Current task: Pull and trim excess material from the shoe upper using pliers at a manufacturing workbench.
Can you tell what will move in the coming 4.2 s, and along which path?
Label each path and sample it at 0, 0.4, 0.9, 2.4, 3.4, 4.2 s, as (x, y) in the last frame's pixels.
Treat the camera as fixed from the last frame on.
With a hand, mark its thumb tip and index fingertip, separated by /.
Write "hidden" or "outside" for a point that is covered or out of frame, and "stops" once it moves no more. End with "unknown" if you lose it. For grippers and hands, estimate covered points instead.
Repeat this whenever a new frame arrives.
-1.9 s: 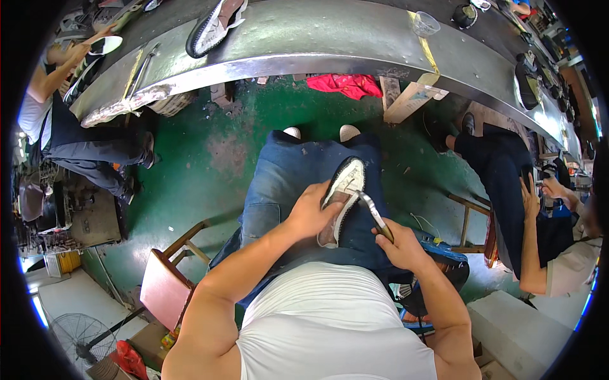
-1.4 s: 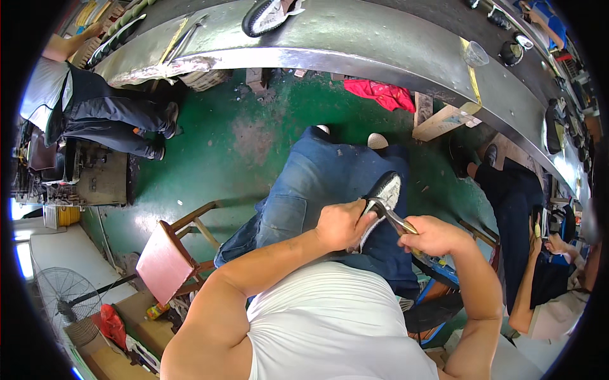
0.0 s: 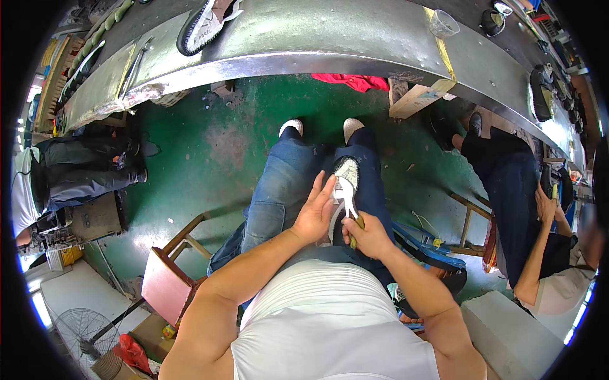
metal lasting pliers: (350, 207) (364, 179) (359, 184) (374, 203) (371, 179) (345, 219)
black loafer on a last: (344, 195) (343, 199) (342, 199) (316, 83) outside outside
black loafer on a last: (207, 25) (207, 25) (207, 25) (207, 25) (204, 18) (313, 207)
left hand: (330, 201)/(330, 175) (335, 202)/(342, 184) (339, 205)/(325, 175) (286, 96)/(287, 64) outside (307, 191)/(308, 166)
right hand: (345, 220)/(345, 229) (364, 195)/(367, 208) (361, 192)/(369, 207) (376, 211)/(373, 219) (377, 189)/(369, 200) (346, 243)/(340, 232)

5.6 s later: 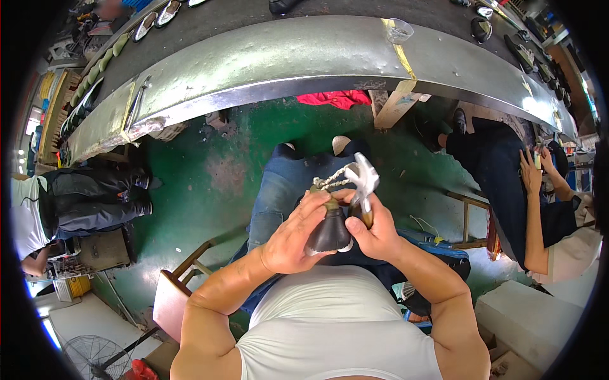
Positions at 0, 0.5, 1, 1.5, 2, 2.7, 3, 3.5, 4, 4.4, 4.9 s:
metal lasting pliers: (364, 190) (355, 191) (366, 226) (344, 230) (349, 225) (345, 196) (341, 202) (348, 220) (373, 207) (354, 227) (356, 224)
black loafer on a last: (328, 220) (327, 212) (335, 213) (336, 217) (332, 210) (333, 211) (330, 213) (332, 211) (319, 204) (328, 214) (336, 215)
left hand: (331, 248)/(326, 207) (316, 212)/(318, 208) (325, 240)/(323, 208) (309, 214)/(324, 211) (308, 209)/(312, 207) (329, 224)/(332, 200) (318, 223)/(307, 208) (321, 239)/(312, 204) (335, 174)/(323, 158) (315, 211)/(315, 208) (321, 211)/(319, 211)
right hand: (349, 218)/(349, 200) (336, 217)/(352, 201) (371, 241)/(373, 223) (366, 242)/(369, 235) (358, 241)/(358, 225) (351, 209)/(362, 208) (349, 221)/(358, 221) (356, 232)/(361, 232) (374, 231)/(373, 226) (364, 243)/(363, 234) (362, 241)/(360, 240)

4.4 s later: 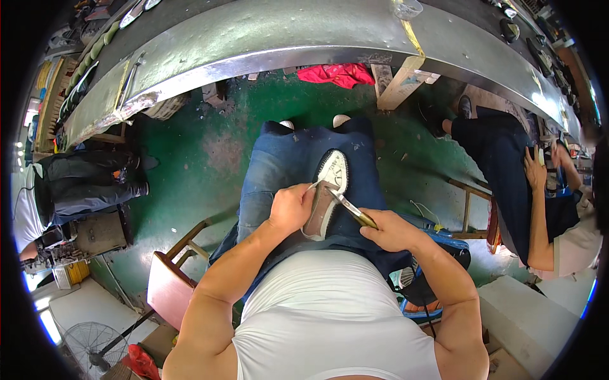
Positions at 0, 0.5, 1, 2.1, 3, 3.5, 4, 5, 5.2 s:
metal lasting pliers: (352, 209) (354, 206) (351, 198) (357, 180) (358, 223) (353, 209) (354, 189) (451, 28) (448, 28)
black loafer on a last: (324, 195) (333, 196) (325, 197) (333, 197) (338, 198) (335, 193) (333, 194) outside outside
left hand: (312, 191)/(312, 188) (318, 191)/(316, 191) (315, 177)/(327, 173) (344, 189)/(331, 180) (343, 199)/(328, 177) (329, 214)/(313, 175) (331, 222)/(315, 177) outside outside
right hand: (362, 227)/(361, 216) (360, 224)/(358, 223) (357, 210)/(366, 208) (365, 196)/(373, 199) (371, 237)/(377, 235) (360, 222)/(367, 220) (359, 199)/(365, 204) (454, 40)/(466, 38) (453, 41)/(464, 38)

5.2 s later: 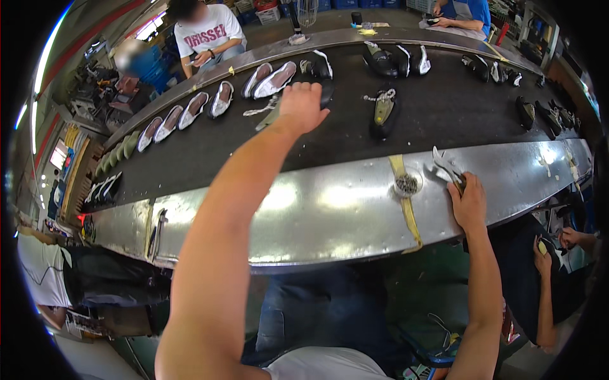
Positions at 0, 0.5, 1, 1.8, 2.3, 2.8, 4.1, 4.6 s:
metal lasting pliers: (448, 170) (449, 176) (454, 182) (438, 168) (444, 166) (344, 326) (341, 351) (336, 340)
black loafer on a last: (290, 106) (327, 117) stops
black loafer on a last: (275, 79) (276, 74) (281, 81) (236, 210) (225, 264) (317, 354) (316, 355) (311, 356)
black loafer on a last: (256, 80) (258, 69) (265, 77) (195, 197) (197, 205) stops
left hand: (328, 113)/(314, 94) (279, 78)/(266, 76) (274, 92)/(259, 92) (240, 226)/(224, 192) (239, 248)/(241, 211) (314, 344)/(315, 314) (315, 329)/(317, 314) (306, 331)/(310, 316)
right hand: (453, 185)/(465, 175) (454, 191)/(465, 179) (456, 195)/(467, 183) (443, 182)/(456, 172) (441, 188)/(454, 175) (332, 350)/(340, 335) (335, 352)/(339, 356) (341, 349)/(347, 343)

